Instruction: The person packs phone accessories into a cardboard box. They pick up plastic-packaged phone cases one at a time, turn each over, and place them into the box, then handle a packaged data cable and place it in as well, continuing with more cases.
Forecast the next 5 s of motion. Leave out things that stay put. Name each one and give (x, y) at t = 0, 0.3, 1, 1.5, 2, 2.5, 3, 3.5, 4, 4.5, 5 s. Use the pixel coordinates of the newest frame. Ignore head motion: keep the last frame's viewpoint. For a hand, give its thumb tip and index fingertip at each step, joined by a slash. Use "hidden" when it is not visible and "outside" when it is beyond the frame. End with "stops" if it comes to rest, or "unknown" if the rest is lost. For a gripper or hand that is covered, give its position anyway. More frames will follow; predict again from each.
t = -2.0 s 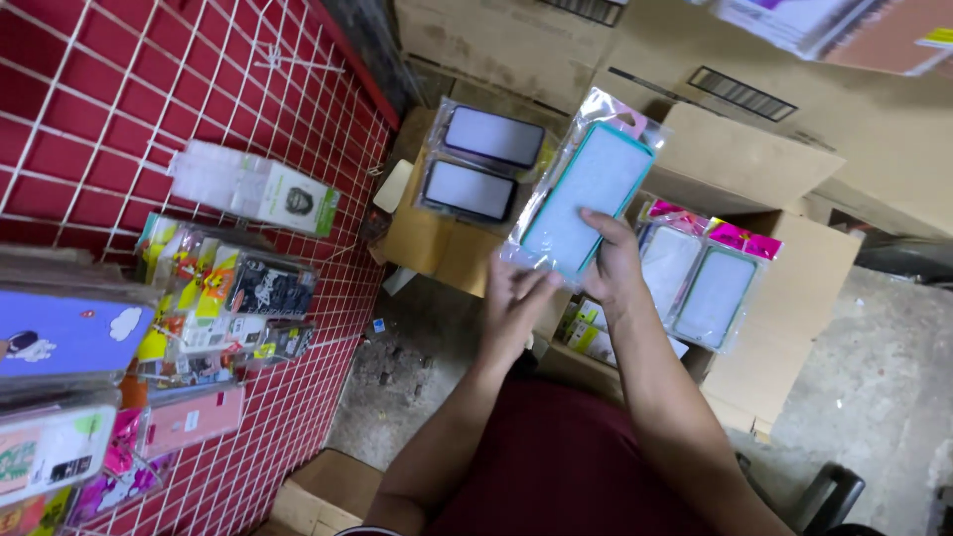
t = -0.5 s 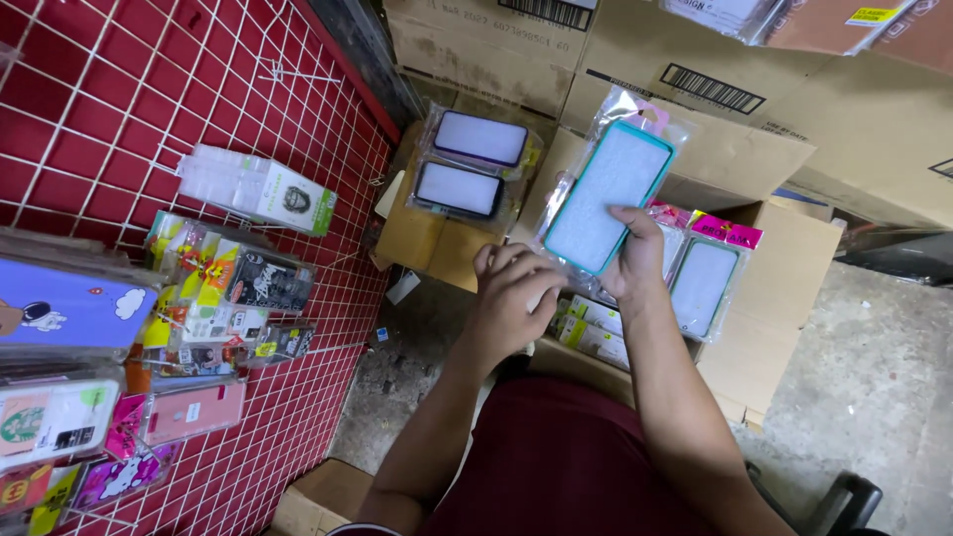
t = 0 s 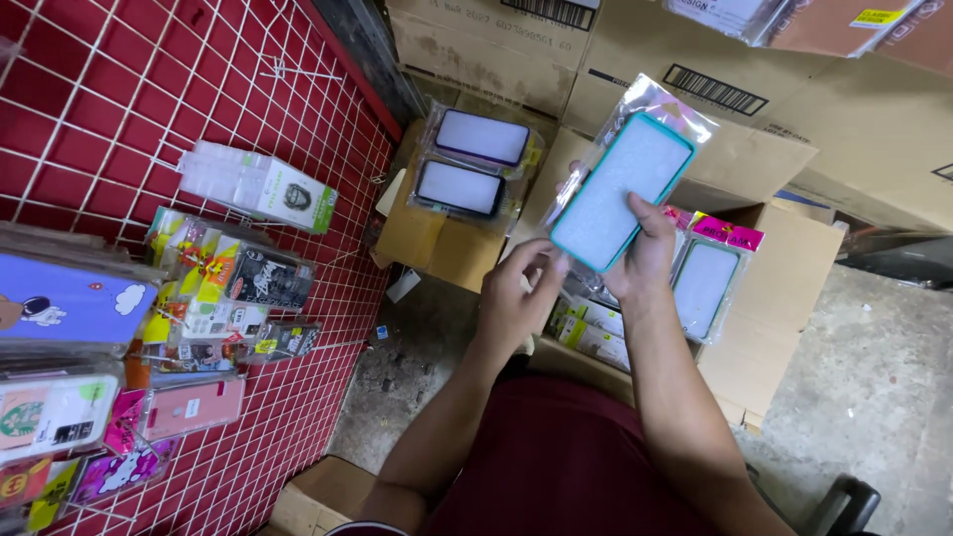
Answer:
teal-rimmed phone case: (622, 191) (611, 203) (555, 206) (519, 266) (512, 260) (513, 251) (527, 246) (554, 238) (586, 229) (596, 206) (619, 192)
clear plastic sleeve with pink hang tab: (624, 176) (630, 180) (639, 167) (628, 189) (636, 178) (650, 177) (658, 181) (631, 154) (609, 179) (602, 186) (624, 179)
left hand: (562, 262)/(554, 248) (556, 243)/(557, 243) (498, 244)/(502, 236) (460, 272)/(460, 266) (452, 269)/(454, 261) (456, 270)/(457, 262) (469, 276)/(469, 267) (493, 267)/(496, 255) (548, 290)/(539, 259) (570, 286)/(555, 227) (570, 329)/(583, 268)
right hand: (633, 197)/(596, 162) (661, 196)/(596, 177) (623, 206)/(605, 206) (663, 193)/(628, 176) (611, 203)/(606, 196) (613, 202)/(612, 195) (601, 206)/(600, 202) (549, 242)/(557, 216) (653, 198)/(590, 153) (628, 213)/(568, 162) (656, 205)/(596, 153)

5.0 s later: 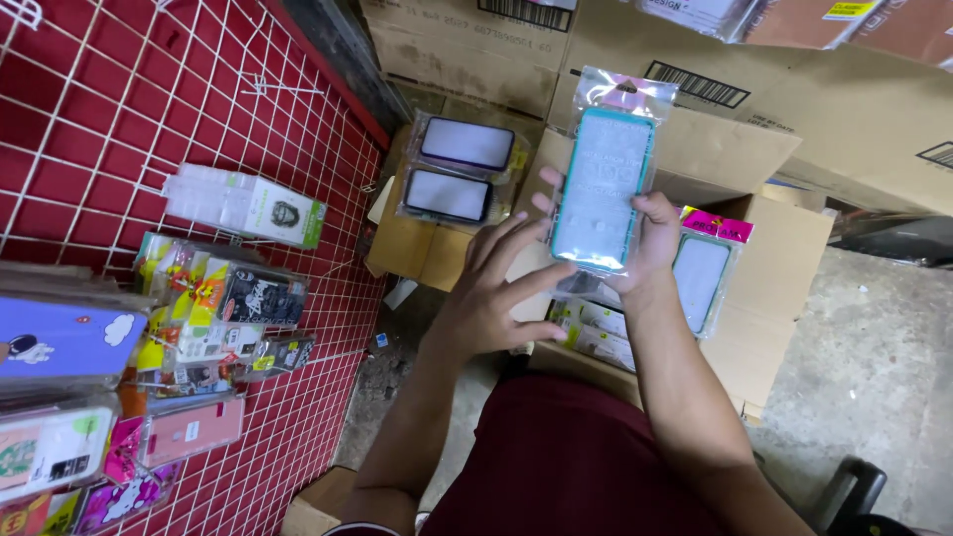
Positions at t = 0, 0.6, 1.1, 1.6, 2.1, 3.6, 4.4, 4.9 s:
teal-rimmed phone case: (602, 189) (589, 202) (587, 209) (574, 205) (582, 213) (636, 311) (662, 242) (661, 244)
clear plastic sleeve with pink hang tab: (606, 176) (593, 188) (591, 194) (576, 187) (585, 197) (636, 313) (664, 236) (664, 238)
left hand: (560, 330)/(569, 269) (573, 279)/(569, 269) (571, 259)/(526, 199) (553, 253)/(538, 217) (561, 262)/(546, 228) (605, 298)/(626, 255) (642, 250)/(634, 227) (632, 248)/(630, 225)
right hand: (639, 201)/(577, 151) (625, 207)/(562, 170) (621, 206)/(588, 197) (581, 261)/(581, 221) (561, 266)/(621, 170) (668, 319)/(658, 299) (686, 261)/(687, 256) (699, 267)/(701, 250)

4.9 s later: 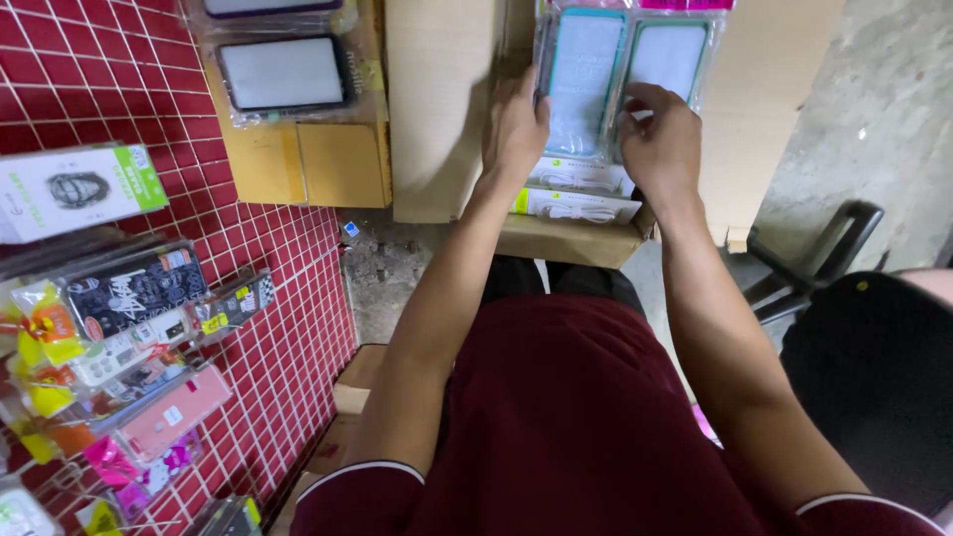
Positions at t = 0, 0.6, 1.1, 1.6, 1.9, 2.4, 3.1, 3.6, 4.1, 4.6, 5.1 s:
teal-rimmed phone case: (582, 82) (559, 89) stops
clear plastic sleeve with pink hang tab: (584, 71) (559, 74) stops
black-rimmed phone case: (284, 73) (284, 73) (295, 71) (310, 83) (275, 102) (287, 41) (377, 62) (382, 67) (404, 53) (433, 16) (383, 23)
clear plastic sleeve with printed header: (295, 79) (295, 79) (306, 73) (322, 85) (290, 103) (298, 27) (377, 39) (385, 37) (409, 27) (441, 6) outside
left hand: (546, 99)/(536, 65) (247, 141)/(227, 125) (230, 97)/(189, 88) (240, 118)/(233, 113) (177, 136)/(169, 128) (229, 161)/(136, 111) (302, 235)/(291, 227) (353, 211)/(321, 202) (364, 201)/(347, 192) (379, 245)/(375, 229) (338, 158)/(326, 128)
right hand: (627, 117)/(628, 89) (381, 109)/(374, 86) (334, 99)/(327, 55) (339, 105)/(336, 63) (372, 58)/(361, 45) (319, 110)/(292, 78) (374, 129)/(363, 82) (383, 130)/(397, 116) (398, 118)/(406, 87) (422, 78)/(422, 41) (422, 109)/(394, 82)

